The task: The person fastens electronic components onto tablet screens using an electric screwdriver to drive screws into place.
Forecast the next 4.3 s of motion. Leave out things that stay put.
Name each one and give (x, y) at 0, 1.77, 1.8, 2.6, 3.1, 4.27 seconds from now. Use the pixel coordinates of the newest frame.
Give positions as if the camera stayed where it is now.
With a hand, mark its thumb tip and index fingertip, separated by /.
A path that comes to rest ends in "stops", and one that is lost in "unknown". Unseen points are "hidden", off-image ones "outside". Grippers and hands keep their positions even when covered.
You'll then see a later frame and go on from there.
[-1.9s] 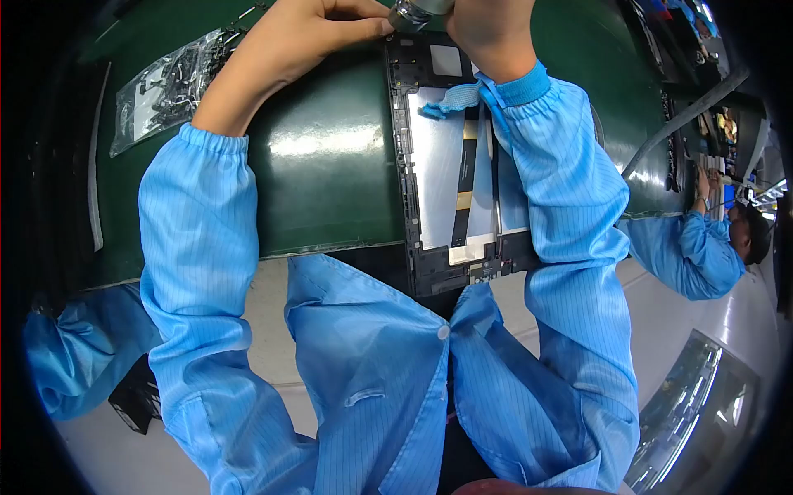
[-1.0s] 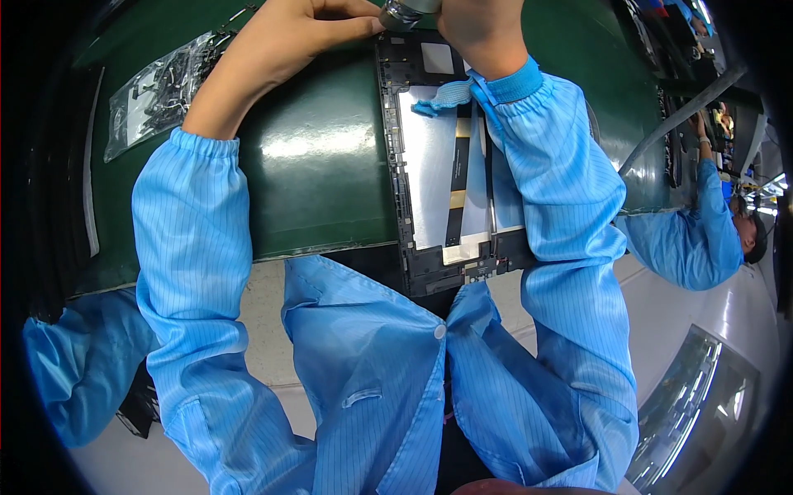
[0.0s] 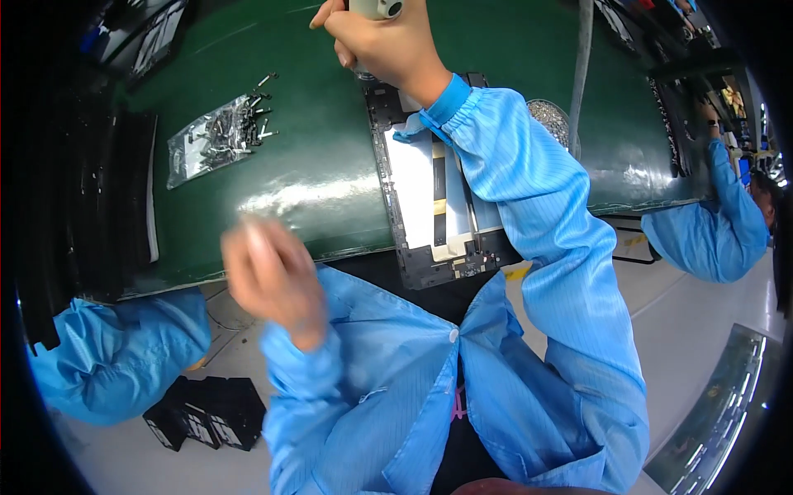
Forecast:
white electric screwdriver: (375, 15) (574, 15) (575, 17) outside (575, 3) outside
black-framed tablet screen: (436, 183) outside outside outside stops
left hand: (245, 233)/(278, 226) outside outside (401, 48)/(406, 34) (402, 50)/(406, 39) (407, 41)/(410, 32)
right hand: (326, 14)/(321, 23) (553, 18)/(558, 15) (551, 17)/(557, 14) (523, 23)/(528, 10) (547, 16)/(579, 7) (552, 13)/(589, 5)

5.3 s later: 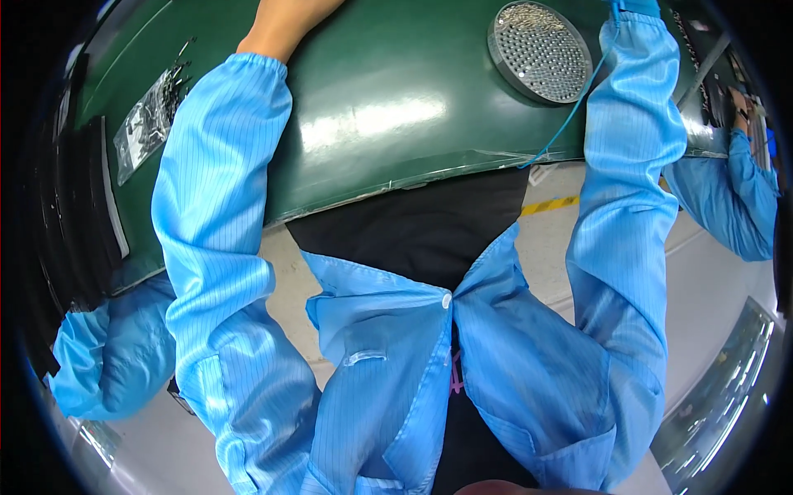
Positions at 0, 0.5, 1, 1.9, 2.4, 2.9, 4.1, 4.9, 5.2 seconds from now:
white electric screwdriver: hidden hidden hidden outside outside outside hidden (637, 25) (610, 34)
black-framed tablet screen: hidden hidden hidden outside outside hidden (379, 94) stops

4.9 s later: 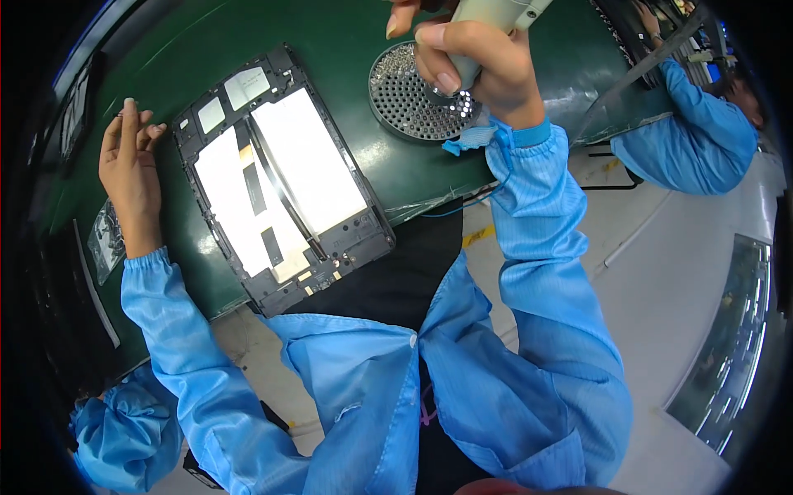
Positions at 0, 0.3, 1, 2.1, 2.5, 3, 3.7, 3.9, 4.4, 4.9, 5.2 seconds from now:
white electric screwdriver: (481, 25) (451, 52) (437, 65) (390, 5) outside (137, 82) (149, 95) (149, 96) (165, 99) (164, 108) (169, 103)
black-framed tablet screen: (279, 182) (279, 182) (279, 182) (279, 182) (279, 182) (279, 182) (279, 182) (280, 188) (298, 197) (308, 192) (308, 191)
small electronic component: hidden (115, 104) (118, 108) (139, 92) (171, 77) (189, 100) (194, 104) (196, 105) hidden hidden hidden
left hand: (129, 110)/(138, 106) (126, 106)/(143, 94) (121, 115)/(133, 100) (132, 103)/(150, 80) (165, 93)/(169, 79) (177, 111)/(186, 103) (191, 114)/(197, 113) (187, 117)/(197, 110) (192, 125)/(206, 115) stops
right hand: (430, 34)/outside (411, 33)/outside (401, 40)/(370, 4) outside outside (98, 62)/(89, 56) (103, 66)/(96, 56) (107, 65)/(97, 56) (132, 86)/(117, 65) (127, 89)/(114, 71) (126, 79)/(117, 60)

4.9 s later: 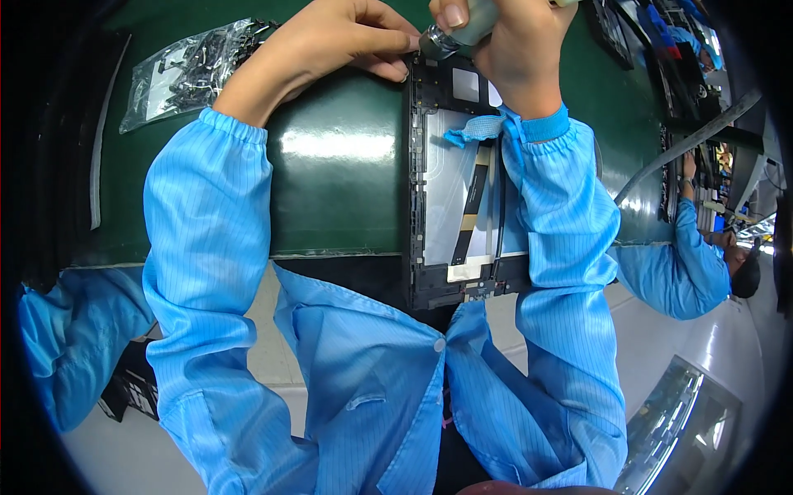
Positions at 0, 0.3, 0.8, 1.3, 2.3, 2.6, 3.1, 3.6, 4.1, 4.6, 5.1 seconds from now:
white electric screwdriver: (471, 21) (474, 22) (471, 24) (467, 24) outside outside (697, 114) (665, 99) (657, 83) (658, 90) (676, 98)
black-framed tablet screen: (468, 186) (470, 186) (470, 186) (470, 182) (493, 205) (491, 199) outside outside outside stops
black-framed tablet screen: (612, 31) (612, 31) (612, 31) (612, 31) (612, 31) (612, 31) (612, 31) (612, 31) outside outside (453, 168)
left hand: (405, 39)/(403, 39) (410, 38)/(409, 45) (417, 39)/(417, 49) (414, 36)/(414, 47) (271, 117)/(313, 145) (380, 253)/(412, 244) outside outside outside outside (389, 163)/(370, 108)
right hand: outside outside outside outside outside outside (672, 97)/(673, 87) (647, 85)/(652, 78) (646, 83)/(653, 79) (635, 80)/(642, 73) (647, 80)/(648, 67)

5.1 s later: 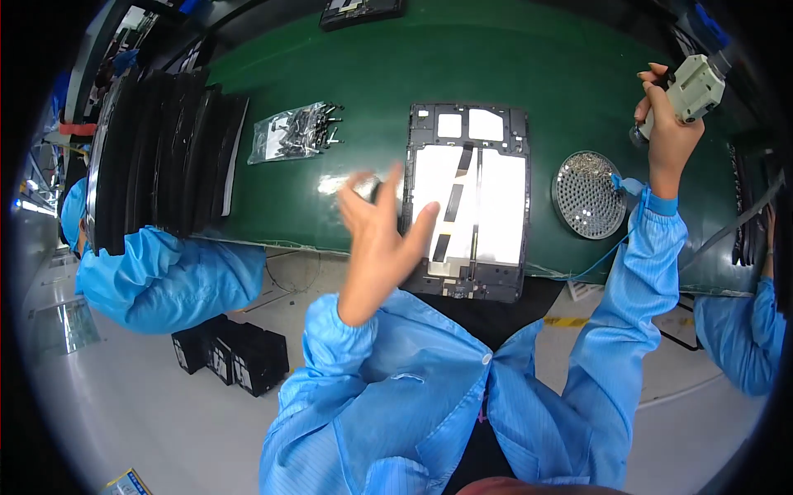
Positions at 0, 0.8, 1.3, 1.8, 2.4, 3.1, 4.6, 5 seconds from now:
white electric screwdriver: (689, 92) (653, 146) (644, 180) (629, 184) (635, 180) (529, 139) (426, 116) (428, 117)
small electronic component: hidden hidden (392, 54) (388, 46) (434, 77) (441, 114) (440, 134) (449, 132)
left hand: (411, 201)/(391, 164) (311, 43)/(305, 29) (386, 58)/(383, 47) (386, 60)/(383, 47) (425, 79)/(429, 69) (424, 112)/(429, 105) (423, 130)/(428, 122) (420, 125)/(426, 119)
right hand: (651, 83)/(651, 66) (621, 132)/(617, 102) (608, 166)/(604, 135) (602, 169)/(600, 135) (599, 167)/(599, 139) (516, 94)/(496, 60) (403, 66)/(388, 48) (411, 68)/(391, 52)

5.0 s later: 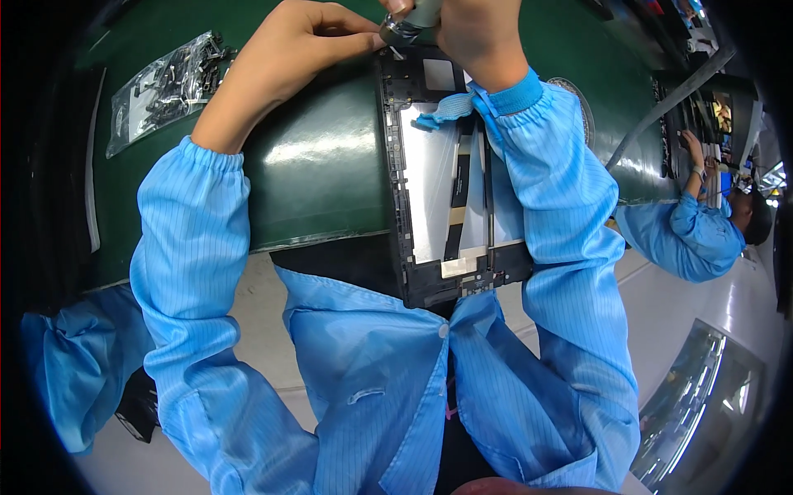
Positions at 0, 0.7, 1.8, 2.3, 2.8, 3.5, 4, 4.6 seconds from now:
white electric screwdriver: (416, 15) (406, 23) (409, 19) (417, 5) (408, 2) (398, 11) (391, 24) (395, 24)
left hand: (356, 43)/(358, 38) (359, 42)/(358, 34) (364, 42)/(363, 33) (373, 41)/(375, 36) (368, 42)/(368, 37) stops

